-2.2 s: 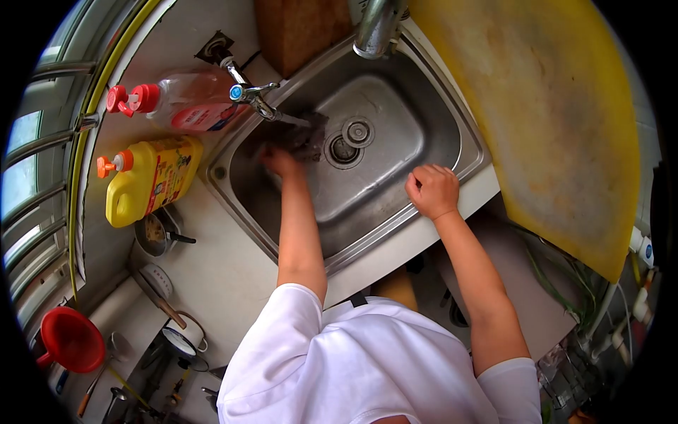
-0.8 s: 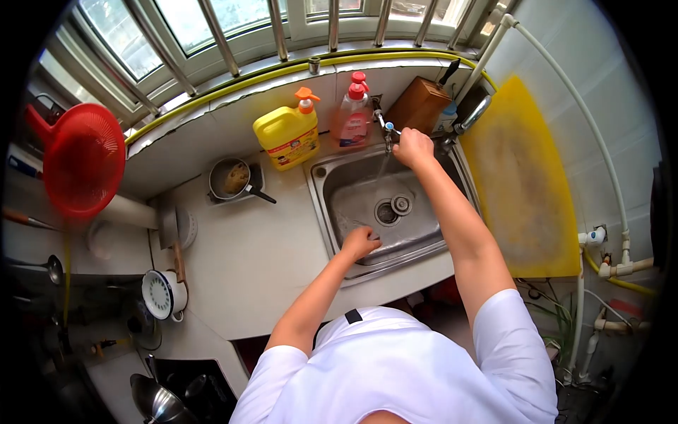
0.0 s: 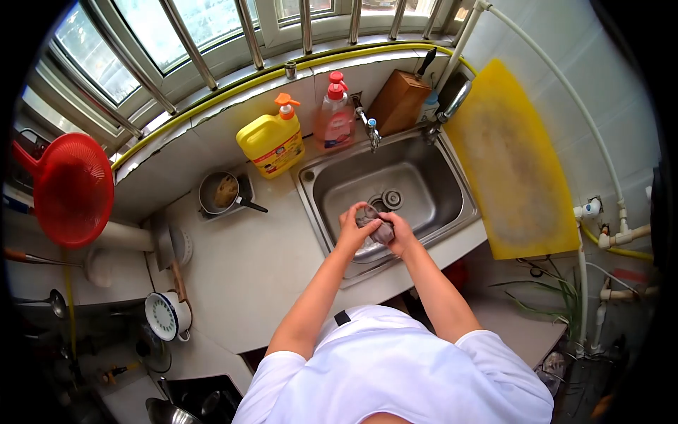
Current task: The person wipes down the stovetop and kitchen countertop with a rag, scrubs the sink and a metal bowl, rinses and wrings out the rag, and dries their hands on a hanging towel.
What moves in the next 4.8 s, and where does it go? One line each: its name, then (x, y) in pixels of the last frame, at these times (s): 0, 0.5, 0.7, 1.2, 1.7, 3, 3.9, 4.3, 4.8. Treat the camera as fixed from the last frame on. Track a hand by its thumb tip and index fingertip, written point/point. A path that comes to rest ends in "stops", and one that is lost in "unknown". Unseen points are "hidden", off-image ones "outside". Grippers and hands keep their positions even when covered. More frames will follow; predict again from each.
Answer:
gray-brown rag: (376, 225) (378, 227) (386, 225) (390, 212) (382, 217) (375, 220) (381, 217) (385, 215) (379, 217)
left hand: (378, 223)/(366, 208) (378, 223)/(376, 198) (392, 245)/(383, 204) (381, 238)/(398, 211) (376, 216)/(377, 211) (379, 232)/(377, 228) (377, 230)/(367, 219) (366, 221)/(366, 220) (304, 212)/(309, 207)
right hand: (383, 214)/(377, 213) (373, 230)/(366, 234) (393, 213)/(381, 210) (382, 236)/(380, 226) (378, 237)/(384, 227) (374, 212)/(375, 211) (392, 207)/(388, 207) (417, 191)/(403, 194) (471, 199)/(457, 195)

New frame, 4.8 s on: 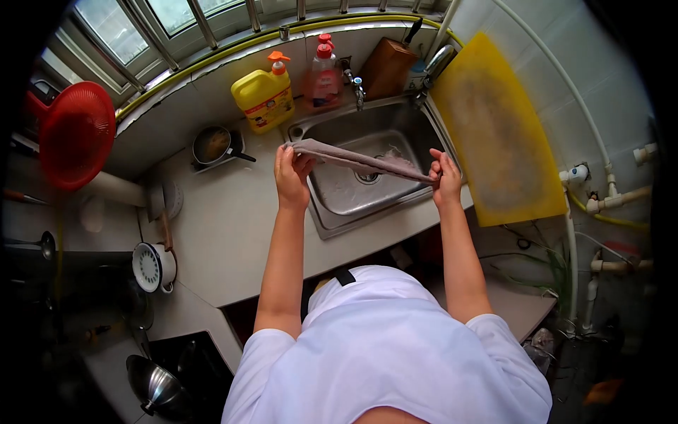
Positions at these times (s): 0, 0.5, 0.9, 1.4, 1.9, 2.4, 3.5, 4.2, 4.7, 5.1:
gray-brown rag: (358, 160) (321, 237) (306, 268) (258, 301) (232, 316) (240, 310) (260, 266) (268, 267) (253, 356) outside
left hand: (286, 150)/(292, 146) (319, 207)/(331, 204) (306, 256)/(313, 248) (287, 307)/(272, 283) (212, 332)/(215, 305) (212, 326)/(222, 301) (240, 279)/(221, 275) (301, 290)/(286, 279) (257, 353)/(266, 345) (268, 420)/(284, 413)
right hand: (451, 152)/(437, 148) (336, 254)/(328, 254) (303, 254)/(300, 268) (253, 294)/(236, 286) (224, 301)/(228, 293) (235, 272)/(241, 283) (289, 239)/(287, 221) (283, 260)/(264, 251) (245, 337)/(257, 345) (262, 415)/(277, 421)

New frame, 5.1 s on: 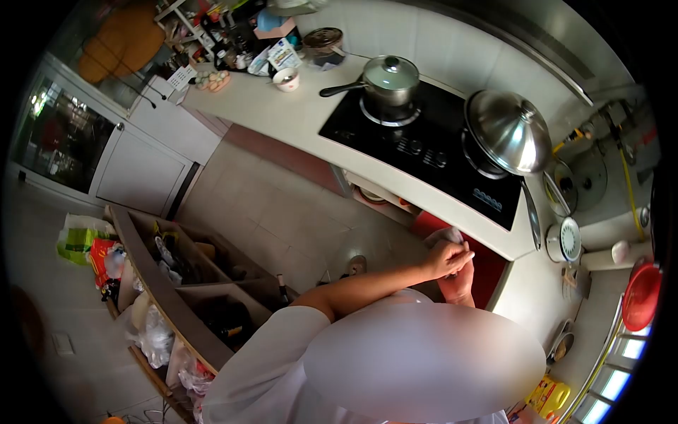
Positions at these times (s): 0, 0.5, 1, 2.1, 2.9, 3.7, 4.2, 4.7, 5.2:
gray-brown rag: (447, 238) (377, 159) (338, 128) (261, 100) hidden hidden hidden hidden hidden
left hand: (472, 253)/(455, 265) (336, 192)/(325, 200) (279, 192)/(279, 198) (240, 99)/(255, 103) (126, 186)/(123, 187) (108, 423)/outside unknown
right hand: (471, 243)/(462, 256) (379, 154)/(378, 148) (335, 138)/(341, 120) (260, 100)/(265, 99) (206, 172)/(202, 171) (100, 294)/(97, 301) unknown

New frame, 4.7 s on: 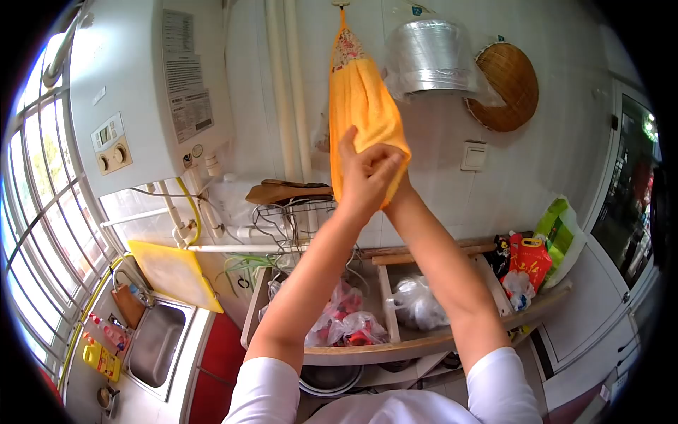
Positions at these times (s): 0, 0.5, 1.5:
orange hand towel: (363, 119) (362, 119) (354, 104)
left hand: (383, 150)/(377, 133) (358, 107)/(369, 113) (383, 129)/(388, 122)
right hand: (368, 146)/(361, 137) (361, 133)/(344, 126) (370, 109)/(358, 109)

